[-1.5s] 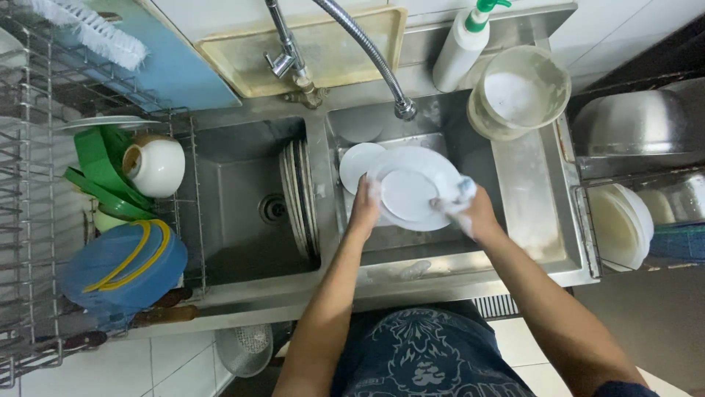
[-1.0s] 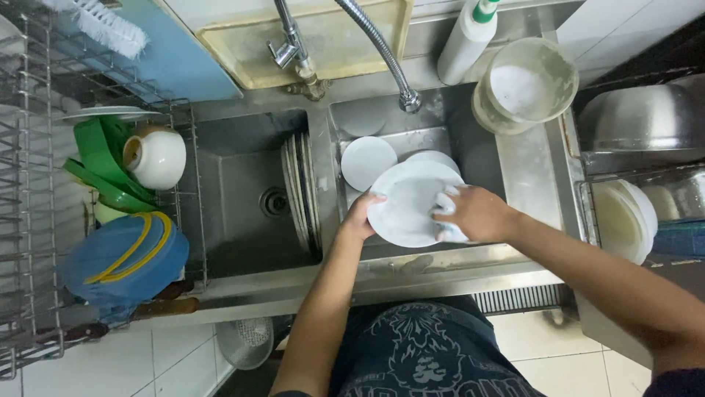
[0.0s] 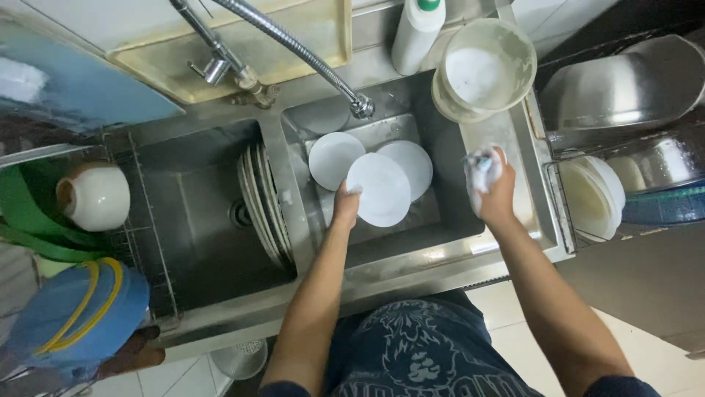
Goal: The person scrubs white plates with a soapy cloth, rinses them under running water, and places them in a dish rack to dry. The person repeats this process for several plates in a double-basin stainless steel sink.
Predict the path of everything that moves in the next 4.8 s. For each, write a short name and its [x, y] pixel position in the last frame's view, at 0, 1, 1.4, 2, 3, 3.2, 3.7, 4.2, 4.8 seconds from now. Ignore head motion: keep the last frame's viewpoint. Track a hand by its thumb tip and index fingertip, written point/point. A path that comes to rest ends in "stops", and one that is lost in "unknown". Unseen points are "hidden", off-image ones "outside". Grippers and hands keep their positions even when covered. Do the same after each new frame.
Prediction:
white plate: [378, 190] [390, 171] [394, 163] [397, 169] [407, 167] stops
white plate: [336, 161] [336, 161] [336, 161] [336, 161] [331, 167] [331, 161] [363, 168] [381, 171] [393, 158]
soapy blue cloth: [483, 171] [458, 180] [454, 182] [452, 180] [435, 187] [432, 186] [384, 159] [476, 83] [458, 71]
left hand: [361, 188]/[351, 175] [369, 179]/[357, 173] [379, 169]/[352, 160] [382, 163]/[372, 172] [329, 180]/[322, 185] [326, 175]/[321, 175] [337, 176]/[334, 179] [356, 178]/[345, 179] [373, 166]/[363, 166]
right hand: [468, 164]/[476, 154] [444, 173]/[447, 168] [441, 177]/[443, 172] [438, 174]/[439, 168] [423, 178]/[425, 175] [422, 181]/[424, 173] [368, 152]/[373, 145] [460, 72]/[472, 62] [470, 66]/[468, 59]

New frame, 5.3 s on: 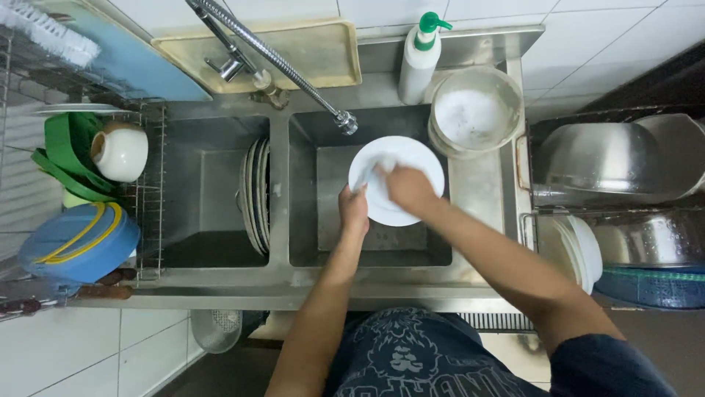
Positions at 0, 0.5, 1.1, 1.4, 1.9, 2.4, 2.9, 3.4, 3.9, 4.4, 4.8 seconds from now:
white plate: [397, 181] [389, 191] [377, 193] [388, 212] [365, 206] [371, 208] [380, 202] [383, 211] [373, 209] [371, 217] [372, 198]
soapy blue cloth: [382, 172] [375, 191] [413, 178] [381, 172] [406, 221] [394, 210] [395, 205] [349, 194] [410, 185] [407, 192] [418, 199]
left hand: [367, 181]/[365, 178] [355, 192]/[351, 184] [367, 211]/[354, 192] [374, 223]/[369, 200] [349, 214]/[340, 194] [333, 180]/[362, 190] [357, 210]/[357, 196] [368, 222]/[363, 205] [360, 219]/[355, 202] [355, 214]/[353, 197] [368, 227]/[353, 201]
right hand: [394, 187]/[392, 179] [380, 218]/[372, 196] [400, 183]/[410, 161] [370, 201]/[369, 173] [376, 201]/[382, 198] [401, 222]/[389, 209] [394, 221]/[387, 210] [346, 197]/[348, 189] [408, 193]/[411, 191] [383, 204]/[396, 188] [396, 190]/[412, 187]

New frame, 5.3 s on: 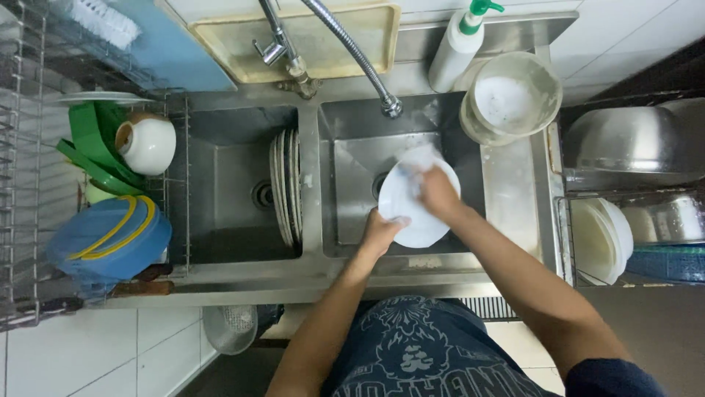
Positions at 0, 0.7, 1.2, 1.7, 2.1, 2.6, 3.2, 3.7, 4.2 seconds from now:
white plate: [419, 200] [403, 191] [405, 202] [401, 198] [407, 204] [420, 212] [386, 187] [379, 182] [417, 159]
soapy blue cloth: [416, 168] [448, 194] [447, 215] [461, 206] [394, 198] [395, 197] [516, 96] [504, 103] [504, 103]
left hand: [414, 222]/[404, 208] [394, 215]/[380, 193] [370, 190]/[395, 189] [372, 202]/[377, 188] [382, 206]/[377, 194] [391, 212]/[387, 199] [365, 193]/[353, 181] [353, 179]/[344, 165] [285, 80]/[288, 62]
right hand: [414, 193]/[413, 173] [424, 195]/[449, 166] [437, 232]/[439, 206] [453, 228]/[433, 199] [399, 204]/[402, 197] [393, 218]/[391, 191] [493, 96]/[509, 78] [417, 175]/[403, 179] [431, 157]/[447, 159]

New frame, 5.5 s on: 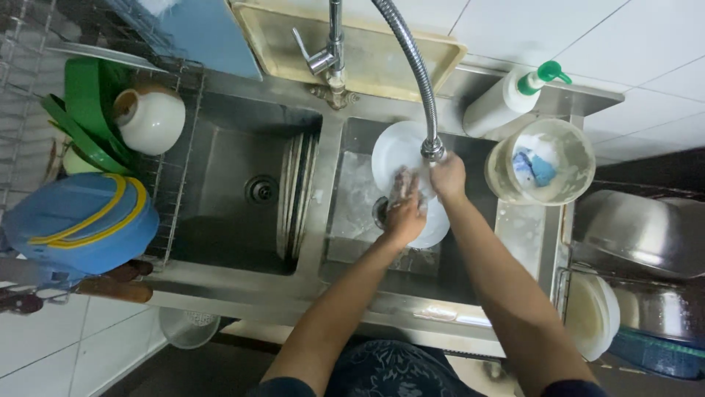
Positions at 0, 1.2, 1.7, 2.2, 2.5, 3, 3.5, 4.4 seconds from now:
white plate: [408, 161] [410, 173] [408, 186] [416, 198] [410, 192] [418, 194] [424, 179] [428, 185]
left hand: [425, 201]/[417, 173] [386, 173]/[380, 168] [386, 173]/[383, 175] [391, 180]/[391, 183] [383, 176]/[381, 180] [392, 177]/[390, 178] [433, 200]/[430, 167] [428, 166]/[424, 140]
right hand: [431, 162]/[435, 158] [433, 175]/[456, 165] [413, 199]/[430, 166] [402, 191]/[421, 164] [413, 200]/[428, 165] [452, 203]/[468, 186] [436, 189]/[442, 191] [438, 189]/[449, 193]

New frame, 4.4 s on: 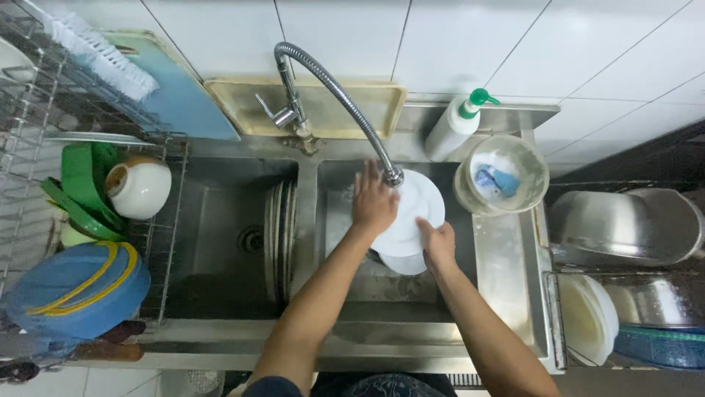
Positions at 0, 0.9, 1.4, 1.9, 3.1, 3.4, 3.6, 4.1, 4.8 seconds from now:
white plate: [403, 213] [402, 211] [397, 204] [392, 195] [397, 210] [398, 211] [393, 204] [406, 208] [411, 220]
left hand: [398, 195]/[391, 173] [398, 198]/[389, 171] [354, 184]/[368, 198] [357, 186]/[365, 186] [365, 197]/[371, 199] [372, 198]/[372, 190] [368, 196]/[362, 188] [378, 197]/[378, 195] [377, 213]/[375, 211]
right hand: [412, 216]/[424, 218] [410, 214]/[421, 216] [417, 215]/[414, 216] [422, 207]/[414, 195] [408, 226]/[404, 223] [403, 220]/[411, 188] [367, 221]/[374, 193] [434, 213]/[440, 199] [435, 218]/[439, 211]

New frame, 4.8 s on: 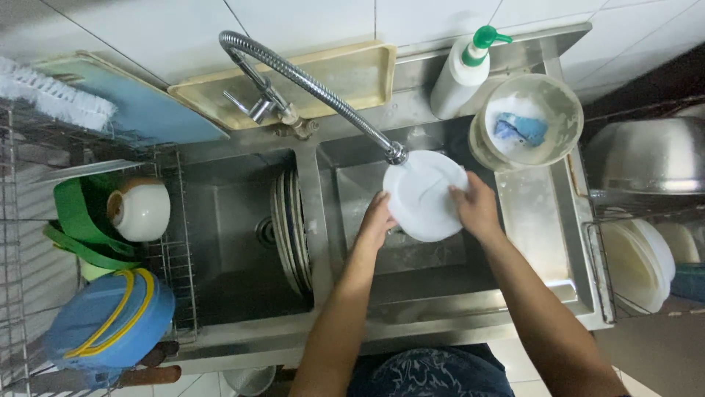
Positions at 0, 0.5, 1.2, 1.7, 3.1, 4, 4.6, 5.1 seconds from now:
white plate: [425, 195] [414, 175] [410, 183] [417, 182] [43, 278] outside outside outside
left hand: [387, 192]/[386, 189] [373, 165]/[383, 166] [362, 179]/[374, 183] [383, 175]/[383, 165] [162, 302]/[162, 272] [168, 354]/[163, 333] [157, 345]/[151, 325] [208, 282]/[199, 261]
right hand: [450, 192]/[453, 183] [428, 198]/[414, 193] [421, 191]/[437, 176] [461, 187]/[459, 172] [170, 209]/[120, 209] outside outside [212, 238]/[199, 218]

